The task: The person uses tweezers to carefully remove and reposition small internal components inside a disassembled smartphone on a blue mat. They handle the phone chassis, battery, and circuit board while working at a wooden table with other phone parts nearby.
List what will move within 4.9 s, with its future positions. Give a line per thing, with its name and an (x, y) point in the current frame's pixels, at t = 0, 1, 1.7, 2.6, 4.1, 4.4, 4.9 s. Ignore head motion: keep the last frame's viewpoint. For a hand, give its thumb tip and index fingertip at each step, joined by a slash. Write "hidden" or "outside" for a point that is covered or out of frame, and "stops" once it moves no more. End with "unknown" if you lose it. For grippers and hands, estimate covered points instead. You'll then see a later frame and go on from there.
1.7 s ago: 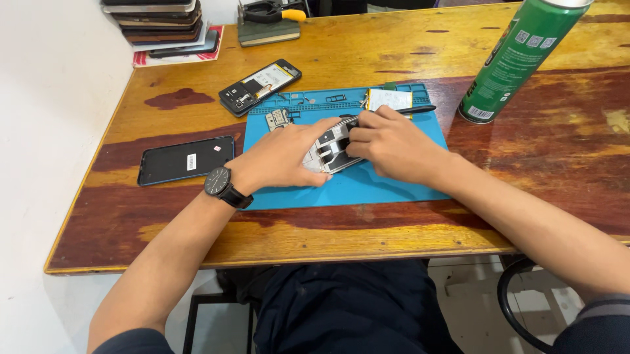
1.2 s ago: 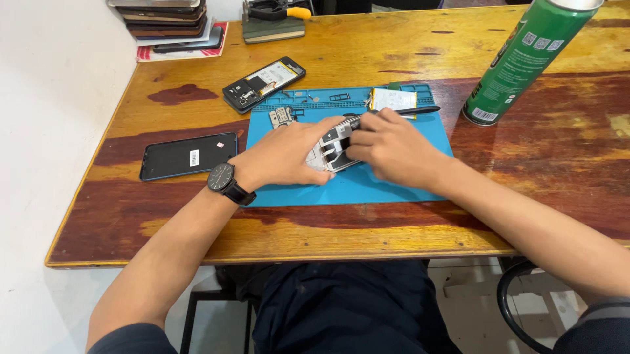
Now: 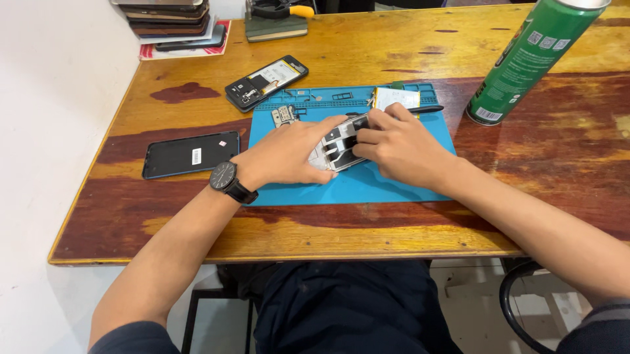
open smartphone chassis: (339, 147) (316, 147) (328, 145) stops
black cleaning brush: (417, 110) (386, 116) (351, 126) (351, 129) (367, 130) (359, 133) (356, 129)
left hand: (331, 177)/(344, 116) (298, 180)/(317, 124) (318, 172)/(313, 126) (319, 173)/(311, 126) (322, 173)/(310, 126) stops
right hand: (376, 158)/(360, 152) (395, 129)/(400, 114) (379, 134)/(361, 123) (380, 138)/(351, 128) (377, 134)/(392, 139) (373, 140)/(393, 148) (369, 136)/(382, 133)

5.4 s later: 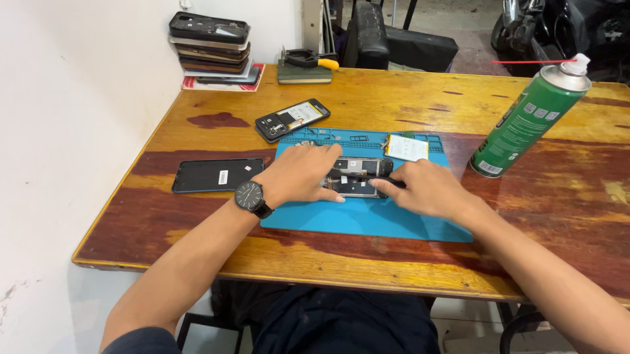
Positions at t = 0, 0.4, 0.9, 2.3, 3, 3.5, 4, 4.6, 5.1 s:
black cleaning brush: (369, 177) (373, 168) (373, 169) (363, 169) (382, 176) (394, 158) (401, 156) (375, 183) (371, 182)
right hand: (374, 183)/(394, 191) (382, 176)/(408, 187) (382, 178)/(403, 186) (371, 174)/(405, 183) (395, 178)/(431, 181) (404, 160)/(434, 162) (406, 158)/(437, 158) (380, 186)/(411, 181) (380, 185)/(408, 182)

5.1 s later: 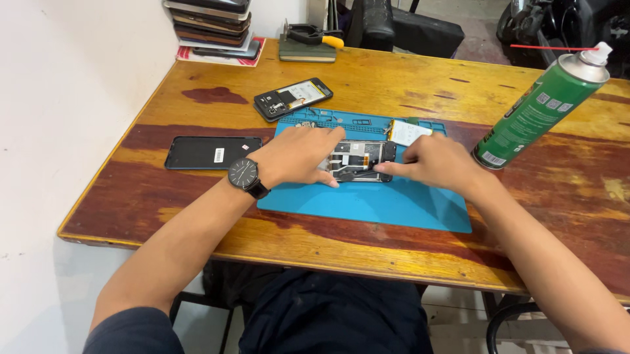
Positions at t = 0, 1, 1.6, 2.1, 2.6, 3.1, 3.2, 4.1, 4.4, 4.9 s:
black cleaning brush: (374, 171) (411, 169) (412, 164) (404, 164) (407, 142) (401, 145) (406, 142) (389, 168) (381, 169) (388, 170)
left hand: (334, 188)/(336, 141) (341, 193)/(343, 151) (341, 194)/(344, 154) (353, 190)/(341, 156) (344, 176)/(341, 153) stops
right hand: (383, 174)/(411, 172) (411, 171)/(446, 155) (410, 170)/(445, 157) (406, 170)/(422, 148) (413, 136)/(411, 134) (398, 137)/(406, 136) (402, 132)/(411, 133) (401, 166)/(398, 162) (391, 167)/(405, 160) (401, 170)/(416, 162)

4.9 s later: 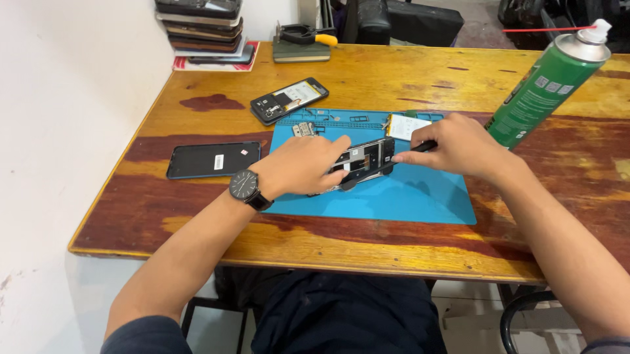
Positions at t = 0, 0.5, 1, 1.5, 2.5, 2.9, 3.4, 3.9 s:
open smartphone chassis: (354, 165) (355, 166) (355, 166) (354, 165) (340, 115) (350, 115) (357, 118) (356, 125)
black cleaning brush: (388, 165) (396, 161) (392, 167) (396, 157) (415, 119) (420, 118) stops
left hand: (343, 174)/(340, 151) (344, 175)/(340, 151) (344, 174)/(339, 149) (344, 165)/(335, 150) (336, 125)/(335, 109) (341, 128)/(339, 113) (343, 128)/(341, 115) (343, 127)/(345, 115)
right hand: (403, 164)/(418, 155) (403, 162)/(420, 152) (398, 167)/(410, 158) (402, 158)/(415, 157) (420, 157)/(415, 146) (426, 143)/(436, 146) (404, 158)/(400, 149) (393, 177)/(388, 166)

